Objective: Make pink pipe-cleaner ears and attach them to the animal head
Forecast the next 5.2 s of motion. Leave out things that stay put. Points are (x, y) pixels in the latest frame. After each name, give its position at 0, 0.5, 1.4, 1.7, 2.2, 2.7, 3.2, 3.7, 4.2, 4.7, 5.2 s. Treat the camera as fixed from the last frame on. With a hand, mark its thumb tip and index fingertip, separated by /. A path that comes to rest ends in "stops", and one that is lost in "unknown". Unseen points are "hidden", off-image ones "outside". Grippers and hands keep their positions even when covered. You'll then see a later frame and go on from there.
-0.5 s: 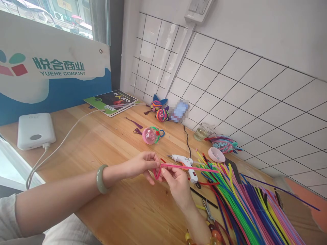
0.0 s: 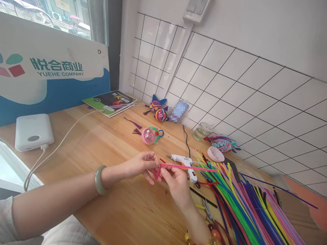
right hand: (162, 168)/(159, 170) (162, 168)/(159, 169) (162, 168)/(165, 162) (162, 168)/(164, 165) stops

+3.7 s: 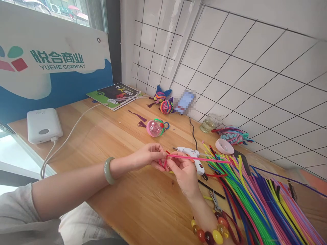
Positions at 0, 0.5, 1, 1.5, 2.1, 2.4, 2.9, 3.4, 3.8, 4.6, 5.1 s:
left hand: (168, 154)/(165, 157) (168, 152)/(164, 156) (168, 152)/(165, 156) (167, 151)/(167, 153) (167, 153)/(167, 154) (168, 155)/(166, 154) (168, 152)/(170, 154) (167, 153)/(167, 155) (169, 159)/(167, 164) (170, 162)/(167, 168) (170, 165)/(167, 170)
right hand: (169, 159)/(171, 155) (169, 159)/(171, 155) (169, 159)/(171, 155) (169, 158)/(170, 155) (169, 160)/(170, 156) (169, 159)/(169, 156) (168, 159)/(168, 158) (170, 159)/(168, 159) (171, 161)/(169, 159) (177, 157)/(173, 158) (176, 157)/(171, 158)

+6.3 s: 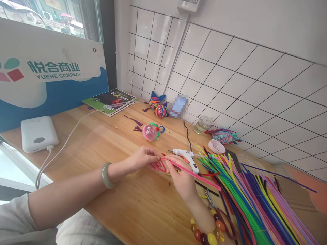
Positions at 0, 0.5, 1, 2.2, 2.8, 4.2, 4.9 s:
pink pipe cleaner: (169, 161) (170, 163) (170, 164) (162, 180) (158, 154) (156, 154) (159, 158)
left hand: (163, 159)/(162, 163) (165, 162)/(164, 167) (164, 163)/(164, 167) (163, 151)/(161, 156) (158, 146)/(157, 151) (159, 146)/(155, 152) (161, 149)/(160, 157)
right hand: (168, 162)/(163, 159) (167, 163)/(165, 163) (167, 163)/(166, 160) (161, 171)/(155, 159) (158, 173)/(151, 163) (161, 170)/(151, 163) (159, 161)/(156, 158)

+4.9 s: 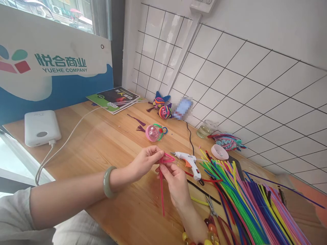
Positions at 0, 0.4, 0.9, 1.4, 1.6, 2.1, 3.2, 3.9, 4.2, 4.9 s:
pink pipe cleaner: (163, 161) (163, 162) (163, 161) (164, 163) (164, 163) (165, 164) (166, 164) (171, 160) stops
left hand: (165, 151)/(163, 160) (164, 152)/(164, 160) (164, 153)/(166, 160) (164, 153)/(165, 161) (165, 154)/(166, 161) (165, 154)/(166, 164) (165, 156)/(164, 153) (164, 163)/(170, 160) (163, 162)/(169, 161) (165, 163)/(169, 163)
right hand: (162, 165)/(159, 161) (162, 165)/(159, 164) (162, 164)/(160, 162) (162, 166)/(160, 162) (161, 166)/(160, 162) (162, 167)/(160, 162) (163, 167)/(162, 166) (169, 164)/(168, 162) stops

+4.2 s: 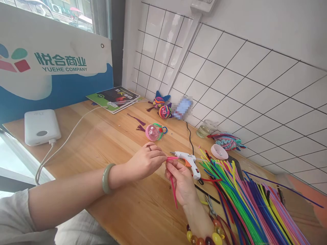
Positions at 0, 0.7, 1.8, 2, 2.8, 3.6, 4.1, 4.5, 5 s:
left hand: (163, 162)/(169, 160) (165, 162)/(169, 163) (164, 153)/(164, 158) (164, 153)/(162, 158) (165, 154)/(166, 161) (164, 156)/(163, 163) stops
right hand: (168, 163)/(167, 161) (168, 163)/(168, 162) (166, 165)/(167, 165) (167, 163)/(166, 162) (166, 163)/(164, 167) (166, 164)/(162, 165) (164, 165)/(161, 163) (163, 166)/(161, 166) (163, 166)/(161, 167)

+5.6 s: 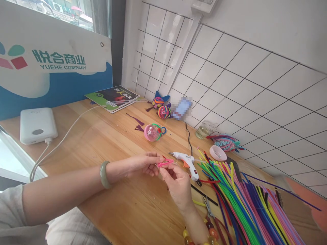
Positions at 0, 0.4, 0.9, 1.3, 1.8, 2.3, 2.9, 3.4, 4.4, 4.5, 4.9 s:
left hand: (164, 160)/(165, 161) (163, 163)/(172, 158) (163, 164)/(167, 162) (162, 162)/(161, 166) (162, 161)/(162, 164) (164, 158)/(165, 163) (163, 157)/(162, 163) stops
right hand: (162, 168)/(160, 168) (168, 163)/(166, 164) (167, 164)/(165, 162) (165, 165)/(163, 164) (164, 164)/(163, 165) (164, 164)/(160, 164) (163, 163)/(162, 167) (163, 164)/(161, 169) (166, 163)/(163, 170) (166, 163)/(163, 170) (164, 165)/(163, 169)

